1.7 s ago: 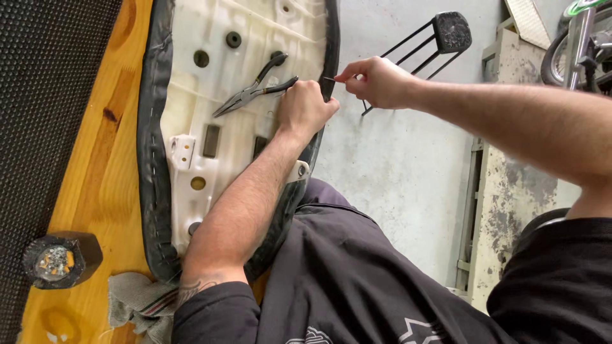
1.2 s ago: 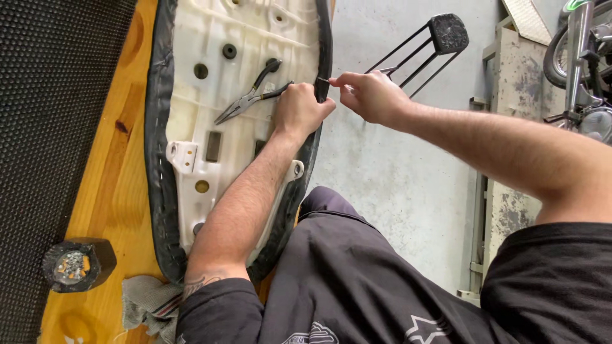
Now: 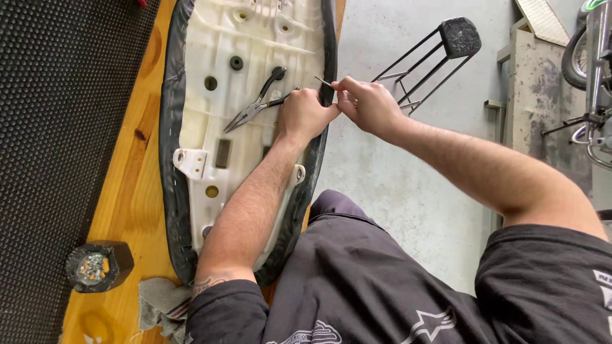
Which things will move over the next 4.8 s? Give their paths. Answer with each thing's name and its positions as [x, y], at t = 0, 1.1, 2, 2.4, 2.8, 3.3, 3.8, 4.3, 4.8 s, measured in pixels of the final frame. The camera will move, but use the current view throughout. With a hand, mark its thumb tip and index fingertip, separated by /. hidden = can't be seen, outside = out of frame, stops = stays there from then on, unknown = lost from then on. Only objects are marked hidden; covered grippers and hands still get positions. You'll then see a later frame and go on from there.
black-handled needle-nose pliers: [257, 105] [256, 104] [349, 52] [355, 55] [352, 65] [359, 77] [302, 71] [270, 76] [270, 75]
small screwdriver with clear handle and red cap: [336, 88] [272, 53] [272, 53] [272, 53] [272, 53] [272, 53] [272, 53] [272, 53] [270, 46]
left hand: [336, 108]/[321, 115] [318, 89]/[313, 104] [314, 88]/[308, 103] [313, 87]/[315, 87] [315, 86]/[318, 84] [314, 85]/[314, 82] [318, 90]/[318, 97] [315, 92]/[310, 106] [317, 103]/[313, 110]
right hand: [340, 98]/[339, 92] [270, 102]/[264, 89] [345, 58]/[380, 51] [386, 55]/[386, 49] [359, 76]/[381, 59] [367, 87]/[376, 77] [320, 68]/[325, 59] [287, 80]/[277, 62] [281, 53]/[266, 39]

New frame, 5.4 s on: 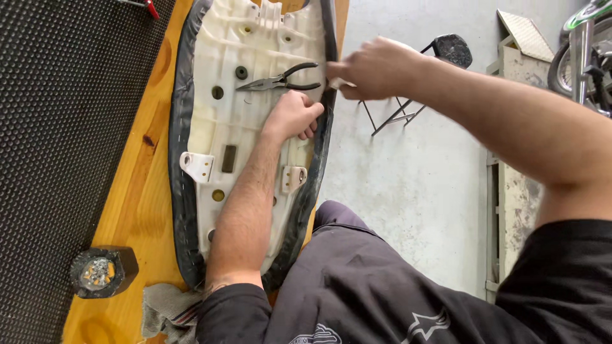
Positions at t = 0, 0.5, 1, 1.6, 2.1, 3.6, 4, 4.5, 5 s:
small screwdriver with clear handle and red cap: [336, 83] [342, 91] [342, 90] [339, 83] [341, 87] hidden [318, 99] [343, 88] [359, 82]
right hand: [335, 82]/[333, 72] [345, 98]/[339, 93] [348, 91]/[348, 87] [347, 93]/[352, 83] [350, 93]/[356, 92] [343, 90]/[337, 93] [335, 92]/[341, 89] [350, 94]/[358, 88] [357, 90]/[367, 84]

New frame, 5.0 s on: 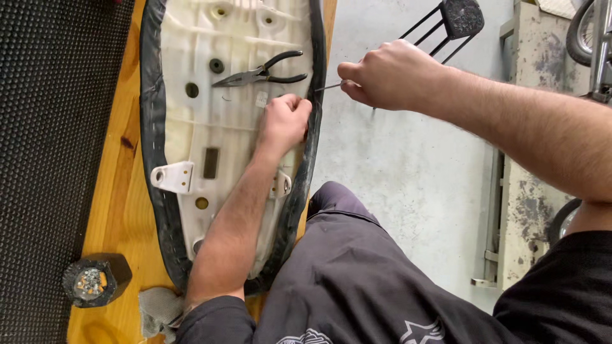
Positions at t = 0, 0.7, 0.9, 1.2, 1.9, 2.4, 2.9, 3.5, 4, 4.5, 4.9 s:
motorcycle seat with white plastic base and black cover: [232, 127] [236, 129] [236, 130] [234, 130] [233, 133] [235, 134] [245, 133] [254, 131] [247, 127] [238, 122] [239, 127]
small screwdriver with clear handle and red cap: [343, 84] [342, 86] [344, 88] [346, 89] [339, 89] [338, 91] [342, 92] [360, 48] [361, 45] [351, 38] [346, 32]
left hand: [308, 103]/[304, 122] [309, 104]/[296, 113] [314, 110]/[311, 120] [309, 112]/[309, 114] [315, 98]/[296, 117] [313, 101]/[296, 120] [322, 110]/[316, 128] [328, 121]/[327, 125] [323, 111]/[324, 128] [316, 105]/[316, 118] [312, 109]/[310, 118]
right hand: [345, 85]/[357, 76] [345, 89]/[358, 79] [345, 91]/[359, 81] [347, 94]/[363, 85] [341, 87]/[361, 87] [340, 91]/[357, 87] [346, 94]/[353, 98] [341, 53]/[354, 61] [334, 52]/[350, 60] [324, 45]/[343, 55] [321, 43]/[340, 50]

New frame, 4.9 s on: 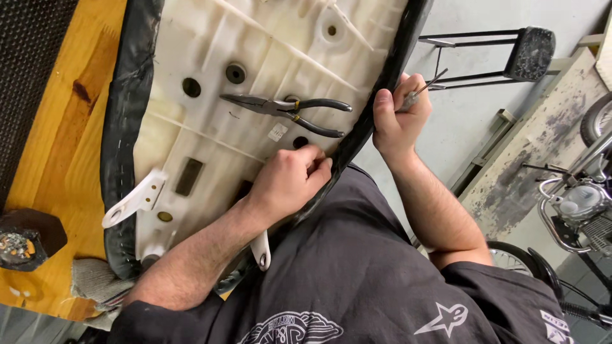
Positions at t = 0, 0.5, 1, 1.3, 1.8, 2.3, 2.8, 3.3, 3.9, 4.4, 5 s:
motorcycle seat with white plastic base and black cover: [234, 145] [232, 145] [235, 146] [231, 144] [226, 146] [229, 147] [230, 149] [230, 150] [229, 158] stops
small screwdriver with clear handle and red cap: [416, 95] [419, 96] [421, 97] [418, 94] [352, 153] [351, 154] [337, 156] [334, 160] [341, 163] [345, 161] [353, 164]
left hand: [329, 163]/[322, 164] [332, 184]/[331, 189] [326, 190]/[330, 183] [319, 165]/[320, 164] [327, 160]/[326, 158] [328, 160]/[316, 165] [332, 163]/[319, 172] [332, 172]/[312, 179] [344, 185]/[313, 190] [339, 168]/[311, 187] [340, 169]/[312, 189]
right hand: [380, 89]/[396, 108] [382, 90]/[397, 106] [387, 90]/[400, 106] [385, 90]/[401, 105] [342, 147]/[348, 140] [344, 166]/[337, 132] [340, 161]/[339, 150] [332, 163]/[330, 157] [337, 165]/[327, 163] stops

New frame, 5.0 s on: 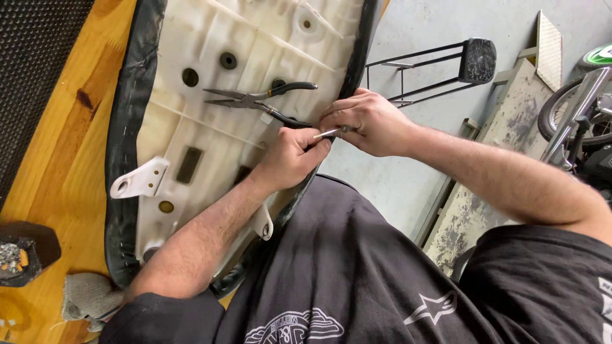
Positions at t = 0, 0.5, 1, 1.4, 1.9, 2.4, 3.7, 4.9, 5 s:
small screwdriver with clear handle and red cap: [340, 130] [352, 123] [348, 126] [339, 129] [334, 130] [340, 136] [338, 135] [343, 138] [343, 139]
left hand: [330, 137]/[306, 159] [322, 145]/[310, 158] [317, 144]/[300, 159] [317, 145]/[307, 160] [317, 144]/[310, 154] [318, 145]/[311, 157] stops
right hand: [326, 133]/[321, 131] [376, 125]/[366, 118] [403, 123]/[345, 122] [367, 135]/[338, 126] [342, 135]/[331, 132] [353, 148]/[349, 146] [364, 144]/[361, 142] [357, 151]/[347, 149] [358, 151]/[346, 145]

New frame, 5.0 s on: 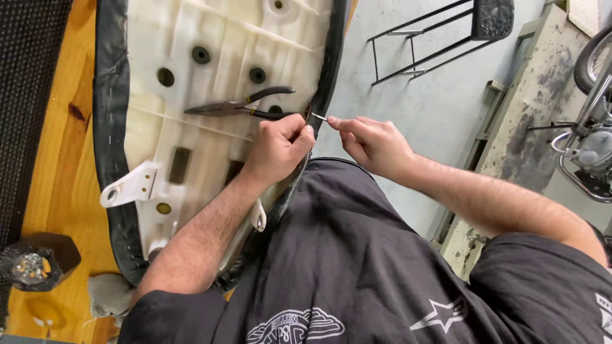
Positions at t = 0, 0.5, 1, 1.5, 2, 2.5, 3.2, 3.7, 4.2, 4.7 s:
small screwdriver with clear handle and red cap: [330, 120] [337, 119] [336, 130] [334, 118] [332, 114] [329, 117] [338, 118] [355, 119] [355, 109] [363, 109]
left hand: [307, 127]/[300, 145] [300, 118]/[303, 127] [304, 120]/[312, 122] [302, 117]/[305, 115] [307, 115]/[310, 118] [305, 113]/[308, 113] [298, 114]/[301, 112] [317, 92]/[310, 102] [322, 103]/[317, 106] [318, 100]/[316, 110]
right hand: [347, 131]/[334, 126] [356, 128]/[341, 124] [339, 137]/[334, 130] [325, 126]/[328, 122] [320, 124]/[325, 118] [321, 125]/[323, 122] [330, 126]/[331, 122] [348, 122]/[345, 123] [350, 113]/[349, 113] [359, 116]/[357, 109]

